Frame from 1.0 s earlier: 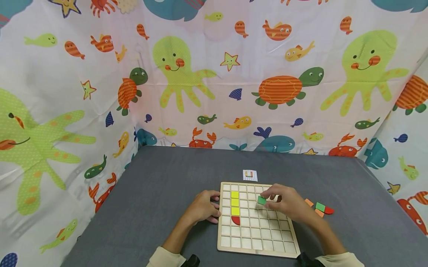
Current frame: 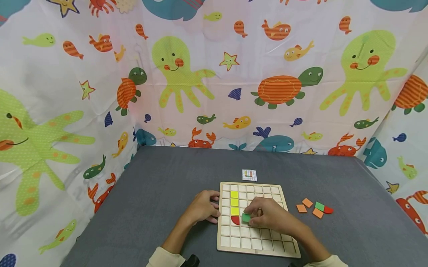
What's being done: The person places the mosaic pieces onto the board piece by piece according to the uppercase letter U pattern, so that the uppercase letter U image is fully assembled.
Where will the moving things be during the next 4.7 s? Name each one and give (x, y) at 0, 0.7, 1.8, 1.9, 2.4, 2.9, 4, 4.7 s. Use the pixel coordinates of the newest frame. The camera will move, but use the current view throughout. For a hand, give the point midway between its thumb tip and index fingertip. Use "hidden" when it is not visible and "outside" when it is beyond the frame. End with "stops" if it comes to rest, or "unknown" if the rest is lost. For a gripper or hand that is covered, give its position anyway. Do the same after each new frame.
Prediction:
right hand: (246, 216) (245, 219) (258, 205) (262, 202) (279, 195) (297, 192) (313, 196) (317, 199)

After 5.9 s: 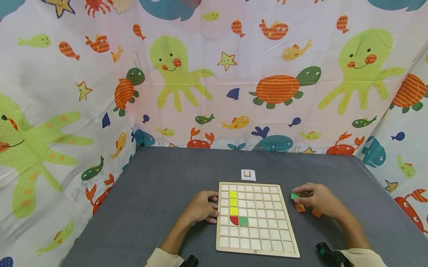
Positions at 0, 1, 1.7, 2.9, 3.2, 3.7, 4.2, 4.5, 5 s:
green square tile: (295, 197) (267, 205) (255, 215) (252, 221) stops
right hand: (293, 195) (266, 204) (253, 214) (252, 219) (256, 215) (268, 204) (282, 198) (291, 195) (306, 195)

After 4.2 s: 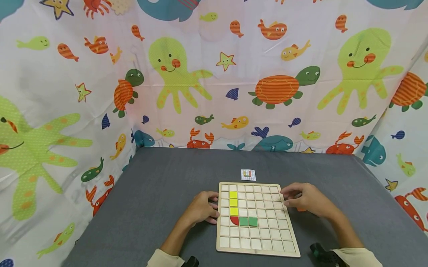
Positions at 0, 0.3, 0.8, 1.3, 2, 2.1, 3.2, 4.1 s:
red quarter-circle tile: (327, 209) (327, 209) (327, 209) (327, 209) (323, 207) (323, 206) (324, 204) (295, 201)
right hand: (282, 197) (291, 195) (306, 195) (318, 197) (320, 200) (319, 199) (321, 201) (292, 198)

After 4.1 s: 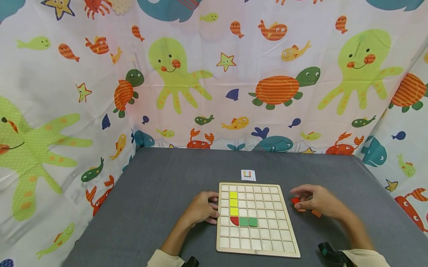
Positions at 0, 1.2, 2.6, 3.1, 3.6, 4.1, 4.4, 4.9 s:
red quarter-circle tile: (296, 201) (265, 216) (262, 222) stops
right hand: (292, 199) (262, 214) (261, 216) (273, 207) (287, 200) (300, 199) (303, 200) (305, 200)

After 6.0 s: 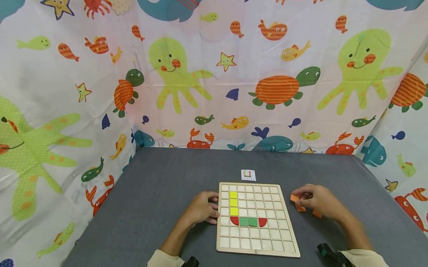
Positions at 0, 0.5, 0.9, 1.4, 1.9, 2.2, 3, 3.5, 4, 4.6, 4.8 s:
orange square tile: (294, 198) (279, 200) (269, 205) (263, 210) stops
right hand: (293, 198) (278, 201) (269, 205) (263, 209) (262, 210) (262, 209) (264, 207) (282, 205) (301, 209) (316, 212) (319, 212)

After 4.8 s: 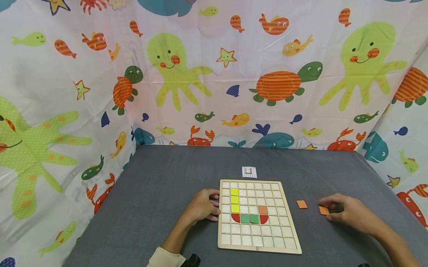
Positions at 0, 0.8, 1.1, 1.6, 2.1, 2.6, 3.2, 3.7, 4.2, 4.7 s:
orange square tile: (324, 211) (320, 209) (310, 207) (291, 204) (276, 201) (267, 199) (262, 199) stops
right hand: (321, 209) (318, 209) (308, 208) (290, 204) (275, 200) (266, 198) (262, 197) (262, 198) (269, 195) (282, 197)

